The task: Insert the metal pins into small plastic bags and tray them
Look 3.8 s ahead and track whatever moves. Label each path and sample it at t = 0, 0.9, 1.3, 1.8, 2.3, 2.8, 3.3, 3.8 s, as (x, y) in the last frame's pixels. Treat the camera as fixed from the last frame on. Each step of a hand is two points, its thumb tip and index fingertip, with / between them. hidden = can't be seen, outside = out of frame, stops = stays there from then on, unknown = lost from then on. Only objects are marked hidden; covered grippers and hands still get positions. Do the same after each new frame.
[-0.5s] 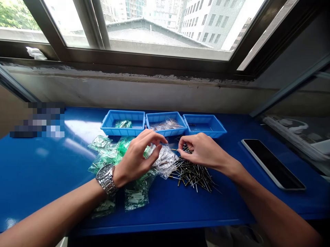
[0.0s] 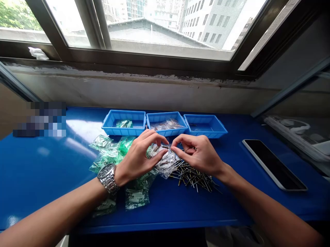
left hand: (167, 150)/(168, 146) (169, 154)/(169, 154) (167, 150)/(167, 148) (167, 149)/(167, 148) (168, 153)/(169, 153) (167, 152)/(168, 150) stops
right hand: (171, 149)/(174, 150) (169, 155)/(170, 153) (167, 152)/(169, 151) (172, 152)/(173, 150) (170, 154)/(171, 153) (165, 155)/(167, 152) (171, 151)/(172, 149) (172, 151)/(173, 150)

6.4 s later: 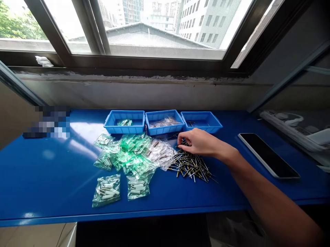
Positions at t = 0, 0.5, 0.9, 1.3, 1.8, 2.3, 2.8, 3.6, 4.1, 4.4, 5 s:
small metal pin: hidden hidden hidden (168, 147) (169, 149) (168, 143) (168, 134) (168, 136) (166, 138) stops
right hand: (180, 147)/(181, 148) (178, 145)/(179, 145) (174, 146)/(174, 144) (171, 149)/(170, 147) (171, 150)/(171, 148) (171, 144)/(171, 143) (172, 135)/(169, 132) (168, 139)/(170, 134) (165, 144)/(165, 143) (170, 139)/(170, 139) (168, 142)/(169, 141)

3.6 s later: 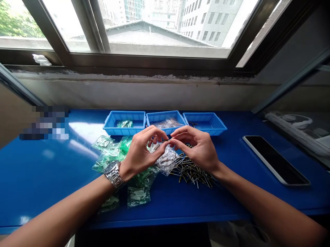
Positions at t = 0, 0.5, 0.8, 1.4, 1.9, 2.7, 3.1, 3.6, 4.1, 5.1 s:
small metal pin: (170, 139) (168, 142) (170, 141) (169, 142) (171, 141) (169, 143) (171, 142) (172, 143) (170, 141) (195, 117)
left hand: (169, 142)/(168, 141) (168, 144)/(168, 143) (168, 143)/(167, 142) (167, 143)/(167, 142) (169, 142)/(167, 142) (170, 144)/(169, 143) (171, 143)/(169, 142) (172, 145)/(171, 144) (171, 143)/(169, 142) (168, 141)/(168, 133)
right hand: (170, 143)/(172, 137) (167, 148)/(166, 147) (172, 143)/(172, 142) (170, 146)/(171, 144) (173, 144)/(173, 142) (168, 150)/(168, 147) (174, 144)/(174, 142) (174, 146)/(176, 144) (171, 146)/(171, 145) (198, 121)/(200, 123)

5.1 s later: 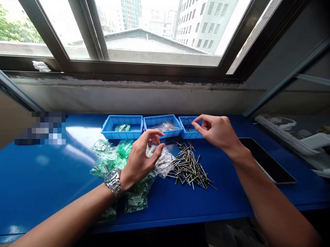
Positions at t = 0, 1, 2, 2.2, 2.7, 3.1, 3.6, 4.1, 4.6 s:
small metal pin: hidden hidden (172, 140) (169, 145) (168, 145) (167, 145) (168, 149) (166, 145) (168, 145)
left hand: (164, 143)/(164, 136) (167, 150)/(164, 156) (170, 147)/(169, 140) (172, 148)/(171, 148) (168, 147)/(166, 147) (169, 147)/(166, 145) (171, 151)/(170, 151) (167, 147)/(166, 145) (167, 147)/(167, 147)
right hand: (193, 124)/(194, 126) (173, 145)/(171, 140) (171, 140)/(173, 142) (169, 145)/(169, 146) (171, 144)/(173, 145) (165, 150)/(167, 148) (169, 150)/(170, 149) (166, 150)/(167, 149) (169, 148)/(171, 147)

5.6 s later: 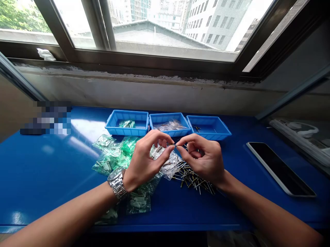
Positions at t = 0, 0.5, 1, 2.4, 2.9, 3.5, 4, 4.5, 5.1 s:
small metal pin: (175, 145) (176, 145) (204, 115) hidden hidden hidden hidden hidden hidden
small metal pin: hidden hidden hidden (181, 146) (184, 151) (179, 145) (172, 142) (173, 144) (175, 145)
left hand: (174, 147)/(173, 145) (176, 147)/(174, 146) (168, 142)/(171, 139) (170, 147)/(175, 148) (171, 145)/(174, 146) (177, 149)/(176, 150) (172, 146)/(172, 143) (174, 146)/(173, 145) (174, 148)/(173, 147)
right hand: (176, 149)/(178, 147) (178, 148)/(179, 147) (208, 121)/(208, 122) (184, 148)/(185, 150) (182, 146)/(184, 146) (178, 146)/(181, 147) (173, 149)/(174, 147) (175, 147)/(176, 146) (177, 147)/(179, 147)

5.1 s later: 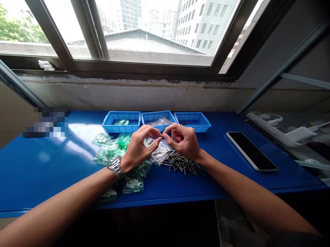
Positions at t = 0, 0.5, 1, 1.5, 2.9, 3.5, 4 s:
left hand: (161, 138)/(160, 137) (160, 137)/(159, 136) (160, 134)/(159, 134) (160, 136)/(160, 136) (160, 136)/(160, 135) (163, 139)/(163, 139) (157, 134)/(157, 124)
right hand: (164, 136)/(165, 136) (160, 141)/(162, 139) (164, 135)/(165, 135) (164, 136)/(165, 136) (159, 142)/(160, 139) (164, 138)/(165, 137) (167, 133)/(167, 133)

